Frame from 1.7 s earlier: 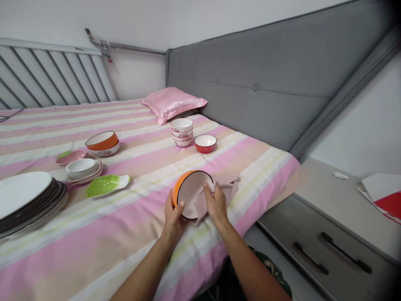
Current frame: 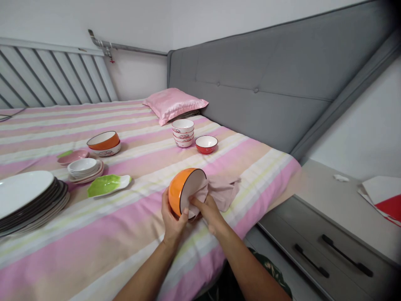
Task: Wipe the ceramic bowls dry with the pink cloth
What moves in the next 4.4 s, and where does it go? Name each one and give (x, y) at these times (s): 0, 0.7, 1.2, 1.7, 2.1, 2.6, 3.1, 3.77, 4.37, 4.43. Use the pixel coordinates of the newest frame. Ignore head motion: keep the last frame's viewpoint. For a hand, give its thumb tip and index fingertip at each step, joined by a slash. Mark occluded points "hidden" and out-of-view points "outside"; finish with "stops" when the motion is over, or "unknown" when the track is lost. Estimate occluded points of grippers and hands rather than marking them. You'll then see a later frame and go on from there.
orange bowl with white interior: hidden (191, 196) (193, 198) (196, 189) (190, 187) (194, 190) (193, 195) (192, 210) (195, 198) (197, 193)
pink cloth: (217, 192) (218, 193) (221, 192) (222, 191) (221, 191) (221, 191) (222, 188) (221, 185) stops
right hand: (191, 196)/(191, 193) (194, 195)/(195, 187) (199, 196)/(200, 186) (199, 194)/(200, 187) (203, 196)/(196, 192) (200, 191)/(199, 184) (205, 190)/(204, 181) (203, 199)/(199, 188) (205, 194)/(205, 185) (206, 192)/(206, 184)

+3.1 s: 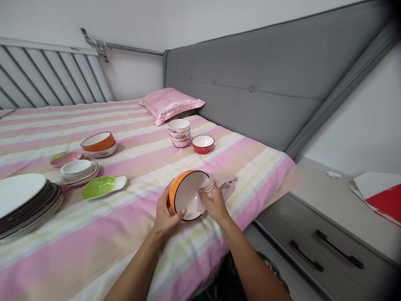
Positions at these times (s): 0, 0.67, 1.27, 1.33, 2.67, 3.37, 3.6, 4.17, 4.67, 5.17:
orange bowl with white interior: (189, 195) (188, 210) (191, 198) (193, 192) (186, 194) (181, 192) (182, 192) (183, 192) (183, 192) (187, 194)
pink cloth: (217, 187) (217, 184) (219, 184) (220, 183) (216, 182) (216, 181) (216, 182) (215, 183) (257, 175) (229, 183)
left hand: (186, 207)/(178, 181) (179, 202)/(187, 196) (174, 196)/(183, 180) (180, 200)/(182, 178) (175, 192)/(181, 190) (172, 190)/(179, 188) (172, 191)/(179, 189) (172, 190)/(178, 189) (172, 190)/(177, 190) (175, 192)/(179, 189)
right hand: (200, 189)/(199, 181) (199, 199)/(195, 188) (201, 193)/(201, 185) (202, 192)/(202, 184) (211, 178)/(206, 175) (198, 192)/(199, 192) (206, 188)/(203, 175) (211, 189)/(206, 184) (267, 177)/(271, 177) (224, 175)/(223, 172)

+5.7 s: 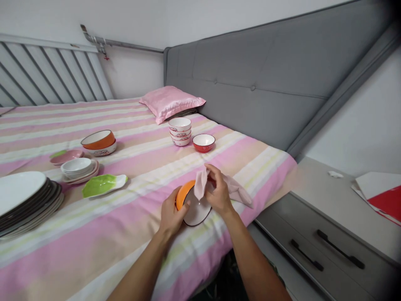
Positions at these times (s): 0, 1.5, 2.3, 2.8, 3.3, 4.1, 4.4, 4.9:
pink cloth: (223, 184) (213, 184) (216, 186) (213, 185) (217, 186) (211, 187) (210, 187) (208, 189)
right hand: (201, 186)/(205, 166) (205, 192)/(202, 198) (208, 188)/(201, 181) (205, 194)/(193, 180) (207, 194)/(199, 177) (208, 201)/(201, 196) (198, 206)/(192, 202) (215, 182)/(214, 181)

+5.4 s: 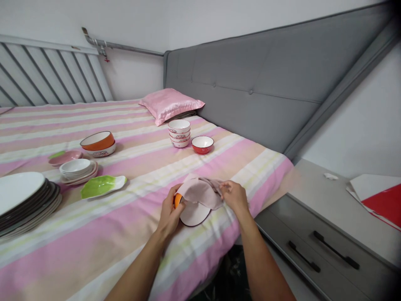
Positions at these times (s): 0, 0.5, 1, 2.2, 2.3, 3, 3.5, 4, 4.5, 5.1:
pink cloth: (206, 191) (206, 184) (204, 181) (205, 186) (205, 185) (205, 183) (207, 182) (209, 182) (205, 186) (206, 185)
left hand: (186, 201)/(186, 186) (185, 201)/(185, 185) (184, 200)/(184, 186) (191, 211)/(190, 190) (191, 211)/(190, 190) (192, 213)/(189, 189) (191, 212)/(187, 186) (189, 209)/(186, 186) stops
right hand: (221, 187)/(219, 187) (216, 176)/(214, 168) (208, 188)/(209, 186) (210, 194)/(196, 183) (209, 195)/(197, 184) (208, 196)/(190, 188) (211, 196)/(195, 185) (207, 195)/(194, 184) stops

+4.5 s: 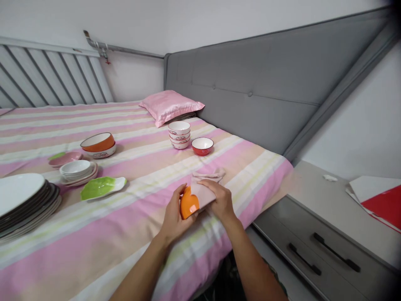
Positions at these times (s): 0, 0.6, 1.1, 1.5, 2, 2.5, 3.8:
right hand: (209, 194)/(196, 182) (207, 195)/(195, 183) (208, 196)/(197, 183) (206, 191)/(196, 184) (204, 194)/(196, 182) (202, 194)/(196, 183) (200, 192)/(194, 182)

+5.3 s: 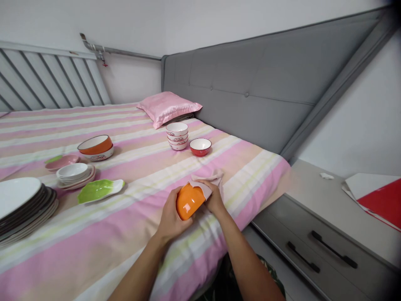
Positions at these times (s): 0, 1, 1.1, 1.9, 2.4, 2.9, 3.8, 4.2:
pink cloth: (207, 184) (196, 192) (196, 194) (201, 190) (205, 186) (207, 183) (200, 192) (203, 188)
right hand: (199, 193)/(193, 184) (205, 198)/(189, 180) (205, 198)/(186, 184) (195, 195)/(186, 189) (198, 195)/(192, 185) (202, 192)/(194, 183) (196, 192)/(185, 190) (198, 193)/(190, 186)

